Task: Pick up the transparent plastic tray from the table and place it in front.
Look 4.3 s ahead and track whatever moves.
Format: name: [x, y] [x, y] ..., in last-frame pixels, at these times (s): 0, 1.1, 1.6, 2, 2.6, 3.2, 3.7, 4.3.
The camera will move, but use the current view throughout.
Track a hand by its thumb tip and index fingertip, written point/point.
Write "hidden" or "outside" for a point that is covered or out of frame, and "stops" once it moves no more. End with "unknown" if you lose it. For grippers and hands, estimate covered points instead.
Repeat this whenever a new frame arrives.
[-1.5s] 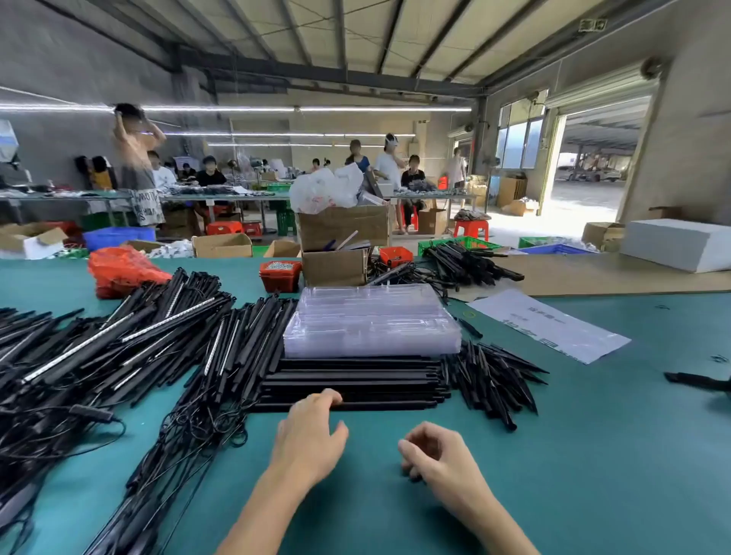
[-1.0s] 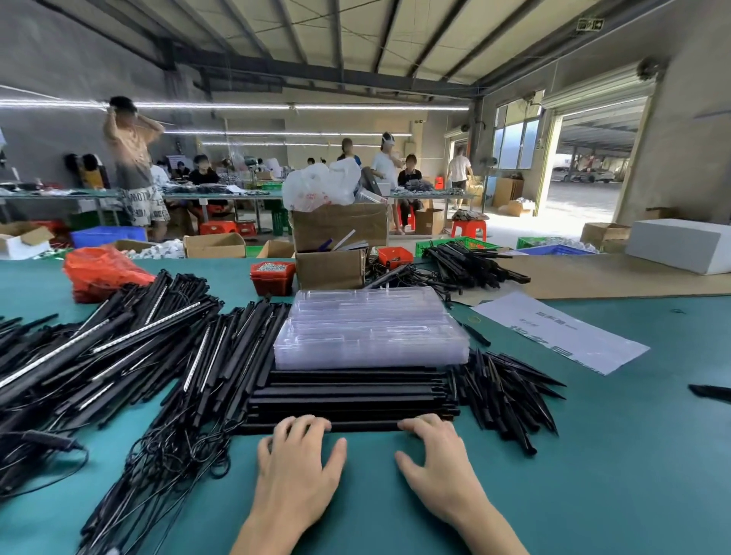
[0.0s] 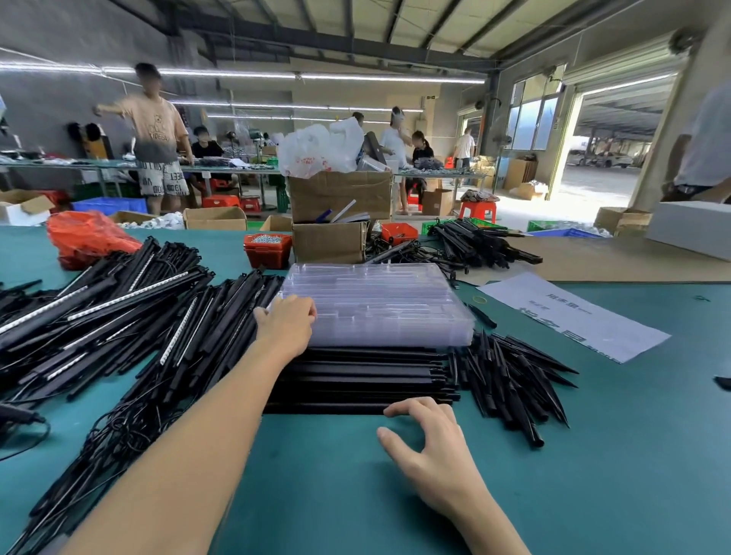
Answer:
transparent plastic tray: [371, 292] [371, 292] [371, 292] [371, 292] [371, 292] [369, 305] [370, 302] [377, 241]
left hand: [301, 313]/[311, 319] [297, 309]/[313, 298] [310, 332]/[335, 317] [313, 334]/[337, 327] [318, 354]/[333, 345] [317, 332]/[322, 340] [327, 298]/[321, 298] [300, 296]/[317, 290]
right hand: [380, 427]/[382, 416] [377, 426]/[384, 419] [378, 426]/[384, 421] [378, 425]/[384, 422] [388, 417]/[391, 423] [392, 412]/[391, 421] [391, 411]/[391, 420] [414, 392]/[407, 401]

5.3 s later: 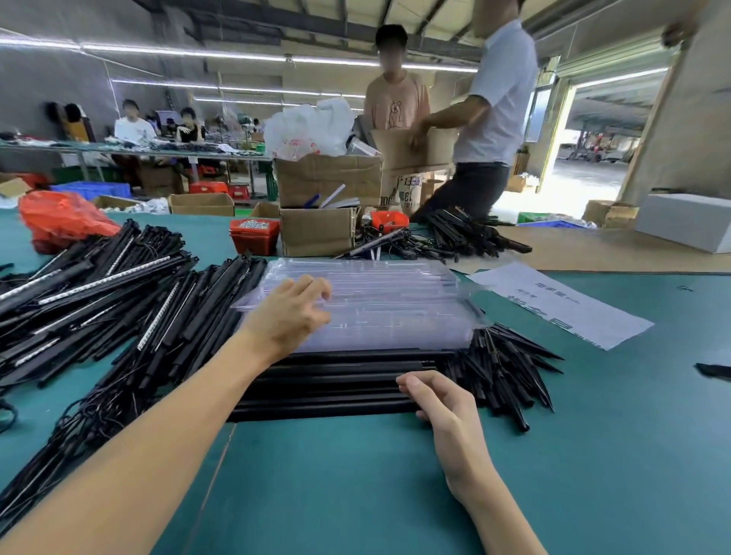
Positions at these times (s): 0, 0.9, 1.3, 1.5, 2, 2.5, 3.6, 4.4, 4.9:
transparent plastic tray: [360, 292] [360, 268] [346, 288] [341, 254] [342, 139] [325, 389] outside outside outside
left hand: [293, 317]/[311, 320] [324, 326]/[334, 266] [294, 322]/[322, 301] [273, 281]/[304, 263] [287, 268]/[299, 231] [279, 469]/[328, 447] [291, 468]/[271, 409] [291, 462]/[281, 427] [299, 464]/[286, 430]
right hand: [409, 382]/[394, 387] [378, 381]/[386, 349] [354, 337]/[356, 317] [355, 333]/[354, 324] [344, 336]/[367, 291] [576, 318]/[477, 315] [413, 437]/[440, 436] [424, 434]/[444, 434] [426, 434]/[444, 433]

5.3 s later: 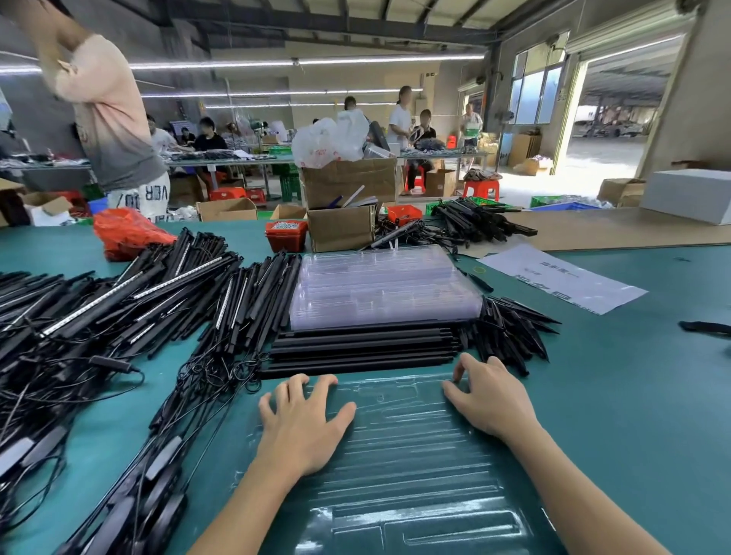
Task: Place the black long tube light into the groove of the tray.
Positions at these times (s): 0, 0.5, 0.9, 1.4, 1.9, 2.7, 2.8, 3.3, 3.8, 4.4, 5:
long black tube: [354, 367] [354, 367] [354, 367] [366, 370] [392, 331] [399, 464] [397, 466] [400, 468] [393, 467] stops
short black pointed stake: hidden hidden hidden hidden hidden hidden hidden hidden [497, 345] [410, 385] [394, 382]
left hand: [349, 398]/[336, 379] [374, 408]/[350, 377] [329, 368]/[325, 362] [324, 366]/[314, 369] [337, 360]/[341, 373] [337, 475]/[328, 456] [333, 479]/[321, 459] [344, 469]/[330, 455] [360, 424]/[341, 390] [369, 423]/[353, 388] [408, 394]/[402, 390]
right hand: [443, 379]/[457, 378] [465, 351]/[470, 346] [459, 366]/[457, 364] [466, 374]/[456, 366] [467, 377]/[459, 370] [466, 375]/[461, 368] [466, 374]/[461, 368] [458, 371]/[454, 351] [479, 339]/[479, 337] [412, 359]/[419, 350] [394, 361]/[401, 355]

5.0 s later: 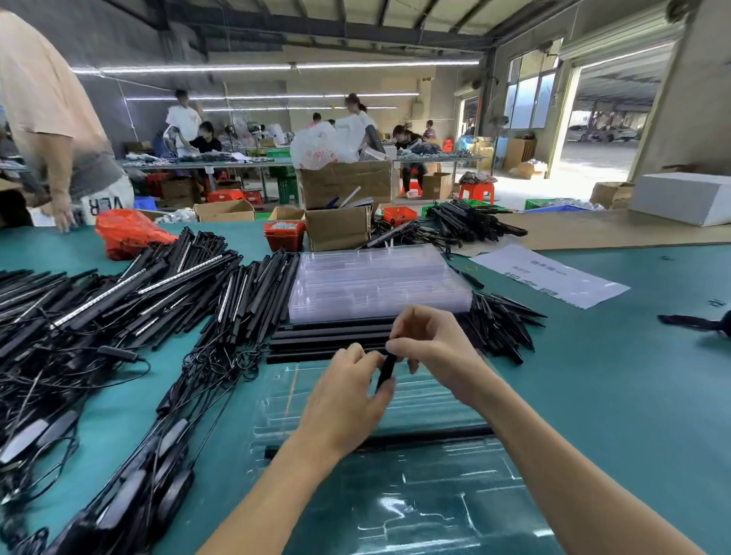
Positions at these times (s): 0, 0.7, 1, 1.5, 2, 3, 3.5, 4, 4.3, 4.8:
short black pointed stake: [387, 368] [416, 452] [434, 458] [443, 454] [447, 472] stops
black tube light with cable: hidden hidden hidden hidden hidden hidden [232, 305] [224, 281] [213, 166] [305, 103]
left hand: [400, 376]/[394, 373] [428, 467]/[444, 424] [436, 468]/[447, 455] [432, 469]/[448, 450] [430, 478]/[457, 444] [259, 331]/[252, 317] [240, 334]/[214, 328] [215, 292]/[201, 309] [213, 252]/[210, 261] [269, 174]/[277, 191]
right hand: [387, 345]/[393, 340] [419, 374]/[424, 375] [416, 369]/[420, 374] [456, 333]/[439, 344] [464, 341]/[453, 350] [476, 343]/[463, 348] [464, 348]/[457, 357] [461, 349]/[455, 359] [464, 349]/[456, 358] [468, 335]/[457, 342]

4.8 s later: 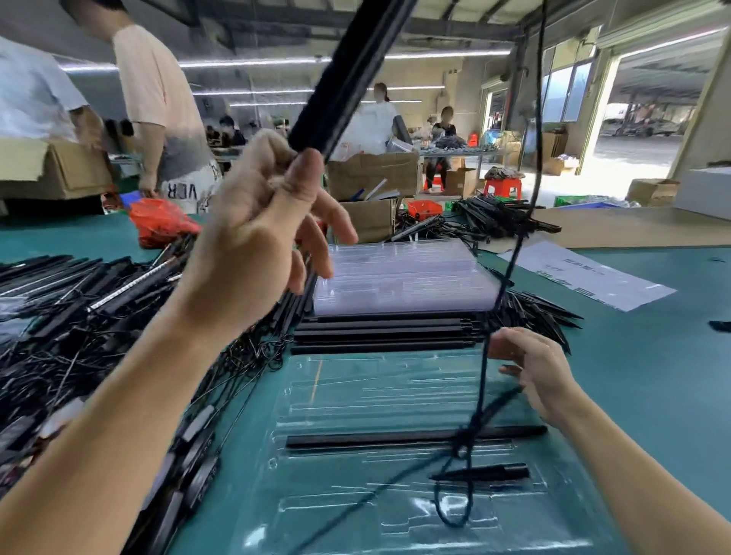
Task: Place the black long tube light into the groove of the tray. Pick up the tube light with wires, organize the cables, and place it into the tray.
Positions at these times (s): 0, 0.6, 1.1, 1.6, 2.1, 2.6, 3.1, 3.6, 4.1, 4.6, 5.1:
black tube light with cable: [348, 74] [442, 257] [367, 279] [335, 254] [324, 235] [348, 264] [384, 350] [392, 345] [397, 346] [414, 427] [436, 437]
left hand: [307, 152]/[314, 173] [442, 366]/[427, 362] [319, 150]/[320, 193] [254, 153]/[272, 192] [241, 174]/[249, 210] [252, 242]/[272, 253] [299, 336]/[316, 345] [297, 331]/[311, 339] [306, 348]/[314, 351] [316, 403]/[330, 407] [374, 452]/[370, 444]
right hand: [500, 334]/[489, 341] [442, 214]/[458, 190] [371, 294]/[351, 242] [411, 320]/[414, 315] [413, 366]/[421, 394] [372, 327]/[374, 436] [439, 363]/[426, 358] [464, 315]/[441, 334] [569, 184]/[561, 176] [550, 199]/[539, 185] [511, 222]/[501, 212]

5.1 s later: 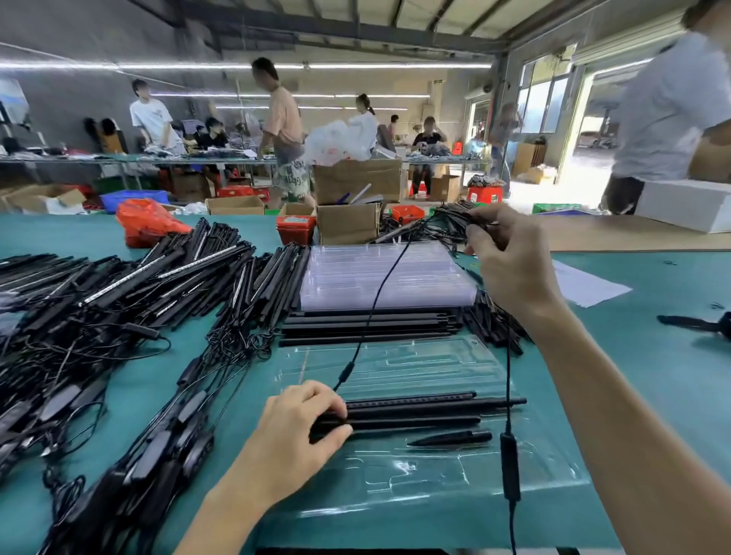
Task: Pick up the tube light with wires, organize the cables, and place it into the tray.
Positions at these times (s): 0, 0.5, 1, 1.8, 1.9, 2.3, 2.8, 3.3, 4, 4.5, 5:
black tube light with cable: [405, 410] [407, 416] [413, 428] [408, 433] [408, 433] [403, 430] [403, 430] [399, 431] [388, 435] stops
left hand: [352, 427]/[348, 420] [340, 429]/[339, 427] [346, 442]/[338, 444] [345, 415]/[333, 382] [347, 415]/[331, 370] [347, 417]/[330, 369] [354, 424]/[336, 368] [349, 414]/[336, 361] [456, 501]/[434, 495] [363, 372]/[349, 367] [341, 225]/[333, 196]
right hand: [471, 222]/[463, 214] [460, 247]/[455, 238] [453, 255]/[446, 247] [443, 266]/[435, 262] [442, 267]/[433, 264] [446, 267]/[432, 263] [429, 248]/[423, 253] [425, 221]/[431, 223] [443, 258]/[445, 259] [465, 302]/[454, 300] [446, 324]/[448, 325]

